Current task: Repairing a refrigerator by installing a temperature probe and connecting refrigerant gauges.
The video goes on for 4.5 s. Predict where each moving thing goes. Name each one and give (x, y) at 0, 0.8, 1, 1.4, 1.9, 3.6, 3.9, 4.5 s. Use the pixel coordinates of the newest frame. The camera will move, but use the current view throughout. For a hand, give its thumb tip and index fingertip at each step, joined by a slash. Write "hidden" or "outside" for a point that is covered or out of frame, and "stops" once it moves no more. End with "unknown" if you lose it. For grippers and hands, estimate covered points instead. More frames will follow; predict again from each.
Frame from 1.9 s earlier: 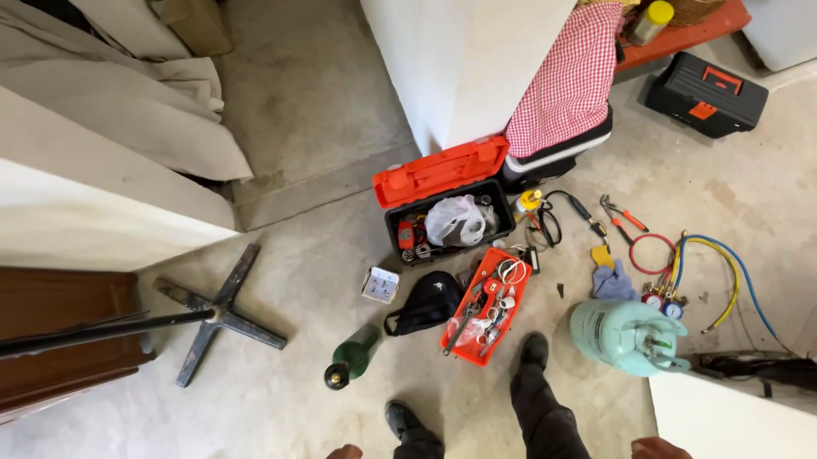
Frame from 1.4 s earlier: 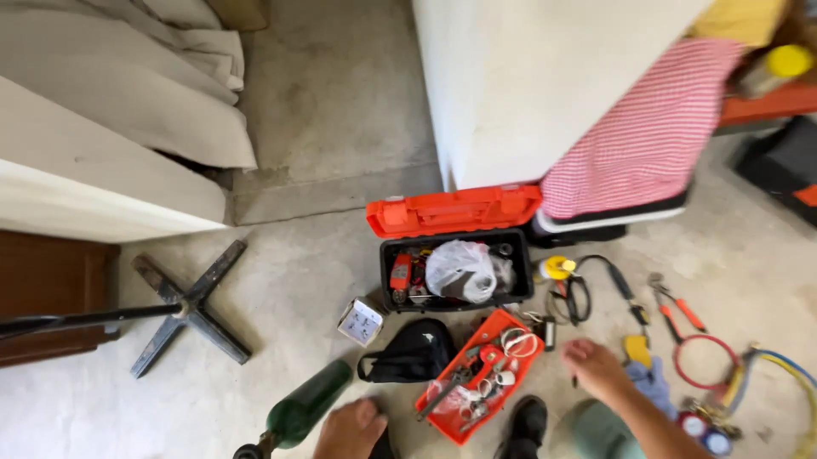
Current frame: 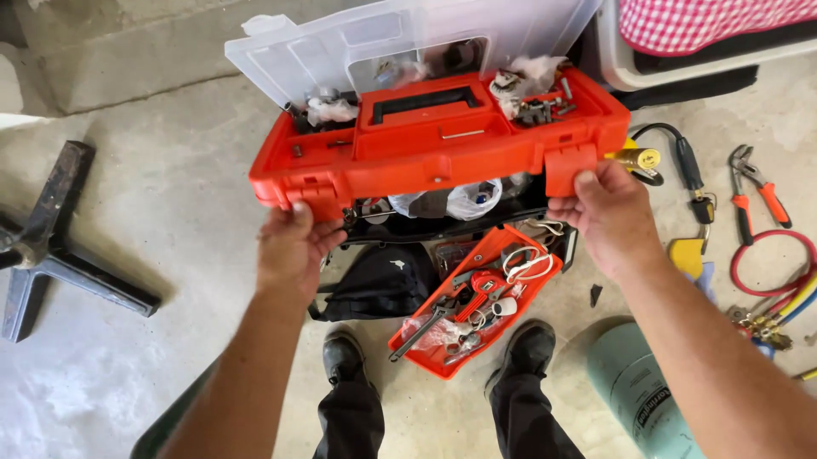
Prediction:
orange and black toolbox with clear organizer lid: (440, 147) (440, 172) (439, 174) (441, 174) (428, 175) (433, 178) (435, 173) (431, 179)
left hand: (302, 198)/(304, 195) (350, 259)/(349, 251) (355, 258)/(353, 251) (353, 265)/(349, 272) (371, 360)/(376, 361) (317, 453)/(333, 454) (428, 448)/(402, 410) (416, 397)/(431, 411)
right hand: (585, 173)/(574, 173) (549, 242)/(544, 239) (544, 242)/(540, 238) (541, 258)/(547, 252) (488, 201)/(495, 185) (425, 172)/(460, 101) (433, 174)/(469, 104) (448, 244)/(427, 189)

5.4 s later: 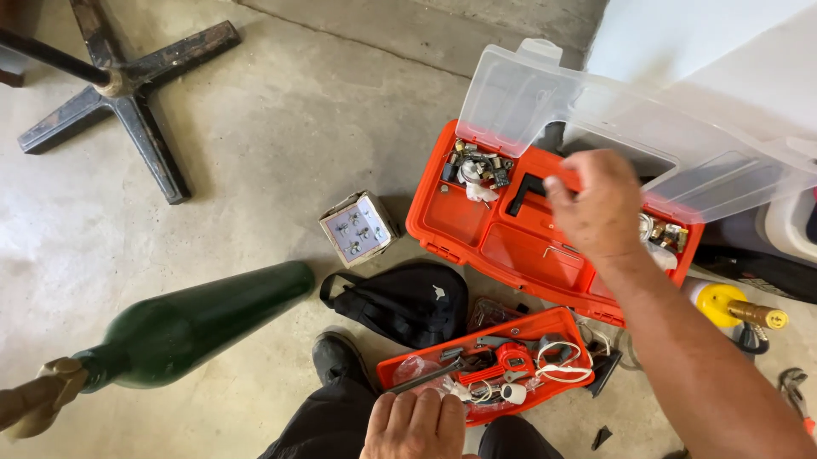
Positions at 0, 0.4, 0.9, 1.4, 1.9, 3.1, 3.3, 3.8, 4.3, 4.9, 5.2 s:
small knotted plastic bag of parts: (476, 182) (473, 187) (458, 214) (449, 210) stops
black relay with metal terminals: hidden hidden (499, 177) (493, 185) (465, 233) stops
small black relay: hidden hidden (470, 175) (470, 175) (470, 175) (478, 210) (479, 206) (476, 204) (472, 206) stops
small black capacitor block: (449, 171) (449, 171) (449, 171) (449, 171) (449, 171) (449, 171) (449, 171) (449, 171) (449, 171) (511, 169) (490, 209)
left hand: (466, 417)/(445, 413) (434, 401)/(449, 424) (444, 411)/(454, 423) (449, 408)/(459, 417) (449, 406)/(460, 417) (456, 401)/(463, 411) (457, 401)/(465, 409) (457, 401)/(465, 407) (456, 400)/(464, 409) (455, 395)/(461, 407) (457, 393)/(464, 403)
right hand: (552, 174)/(568, 162) (480, 194)/(484, 192) (473, 219)/(474, 211) (493, 196)/(503, 185) (480, 201)/(483, 182) (487, 213)/(490, 210) (486, 210)/(491, 209) (482, 209)/(486, 209) (456, 190)/(465, 169) (512, 169)/(514, 163) (487, 215)/(499, 200)

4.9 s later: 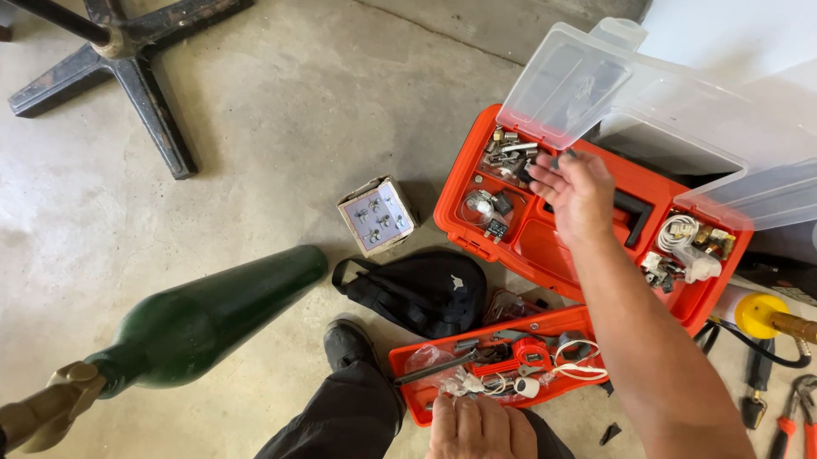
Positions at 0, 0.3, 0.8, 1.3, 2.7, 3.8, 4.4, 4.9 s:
small black capacitor block: (557, 163) (530, 206) (508, 174) (494, 158) hidden (509, 218) stops
metal hose clamp: (477, 208) (477, 208) (477, 208) (477, 208) (476, 203) (444, 285) (501, 324) (534, 362)
left hand: (495, 407)/(501, 419) (498, 405)/(504, 415) (496, 404)/(502, 415) (495, 403)/(498, 416) (499, 413)/(496, 408) (451, 289)/(433, 297) (513, 330)/(495, 360) (551, 373)/(517, 394)
right hand: (555, 163)/(558, 156) (523, 211)/(538, 196) (495, 185)/(512, 164) (483, 172)/(496, 154) (488, 194)/(494, 192) (466, 277)/(460, 286) (470, 209)/(485, 198) (534, 181)/(542, 175)

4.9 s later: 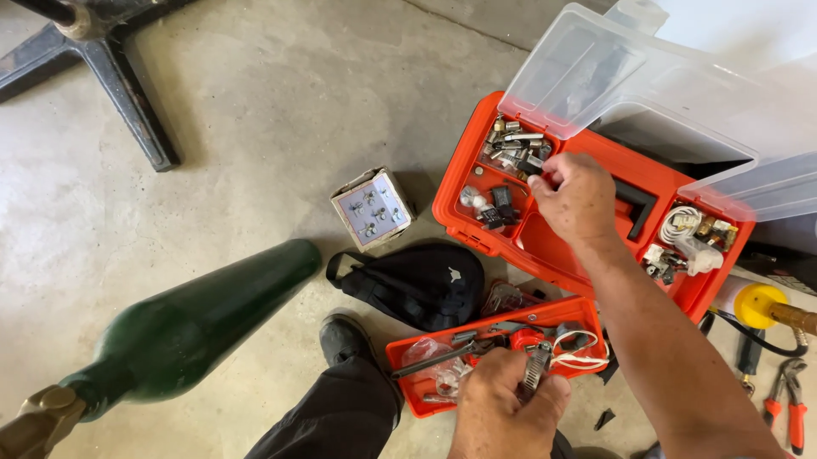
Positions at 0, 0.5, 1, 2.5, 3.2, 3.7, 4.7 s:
black and grey relay: (532, 164) (533, 163) (531, 172) (478, 180) stops
metal hose clamp: (536, 365) (536, 368) (539, 372) (544, 376) (548, 382) stops
left hand: (555, 379)/(522, 402) (558, 385)/(520, 408) (563, 389)/(524, 412) (568, 397)/(530, 417) (570, 405)/(544, 424) stops
right hand: (534, 176)/(542, 170) (544, 167)/(542, 166) (541, 178)/(543, 181) (503, 207)/(502, 204) (496, 212)/(492, 186) (485, 197)/(497, 194) (502, 234)/(517, 213)

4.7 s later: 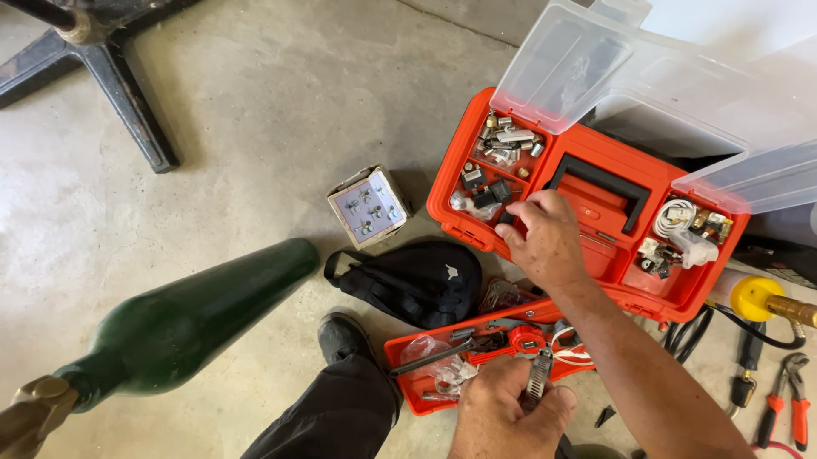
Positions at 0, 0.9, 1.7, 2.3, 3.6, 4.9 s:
metal hose clamp: (537, 375) (523, 352) (488, 322) (479, 304) (493, 191) (508, 194)
small thin metal pin: hidden hidden hidden hidden (534, 337) (509, 357)
left hand: (562, 396)/(530, 415) (544, 371)/(526, 387) (506, 341)/(506, 354) (495, 325)/(498, 339) (542, 343)/(531, 337) (537, 364)/(533, 363)
right hand: (496, 230)/(511, 208) (499, 232)/(490, 223) (491, 151)/(490, 112) (491, 162)/(494, 137) (487, 207)/(507, 184) (673, 264)/(702, 245)

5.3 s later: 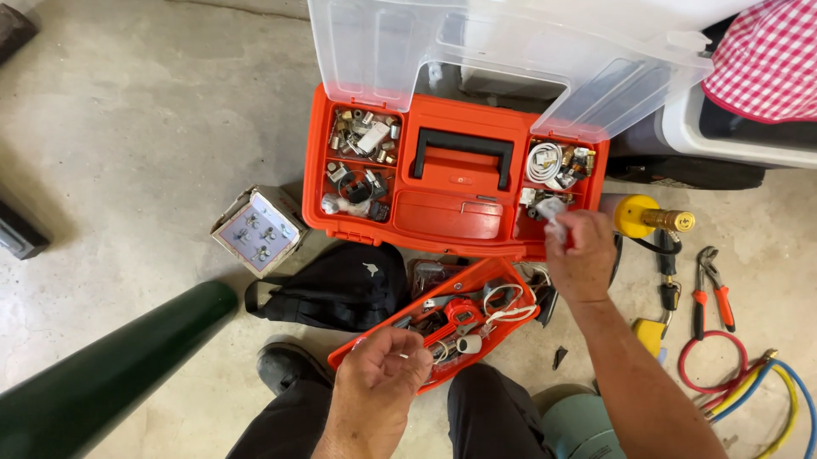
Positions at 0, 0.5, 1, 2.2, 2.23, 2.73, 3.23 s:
crumpled clear plastic pouch: (553, 217) (535, 229) stops
right hand: (552, 227)/(557, 219) (577, 182)/(598, 154) (557, 195)/(570, 169) (569, 186)/(574, 178) (572, 185)/(577, 175) (574, 169)/(583, 152) (587, 86)/(648, 26)

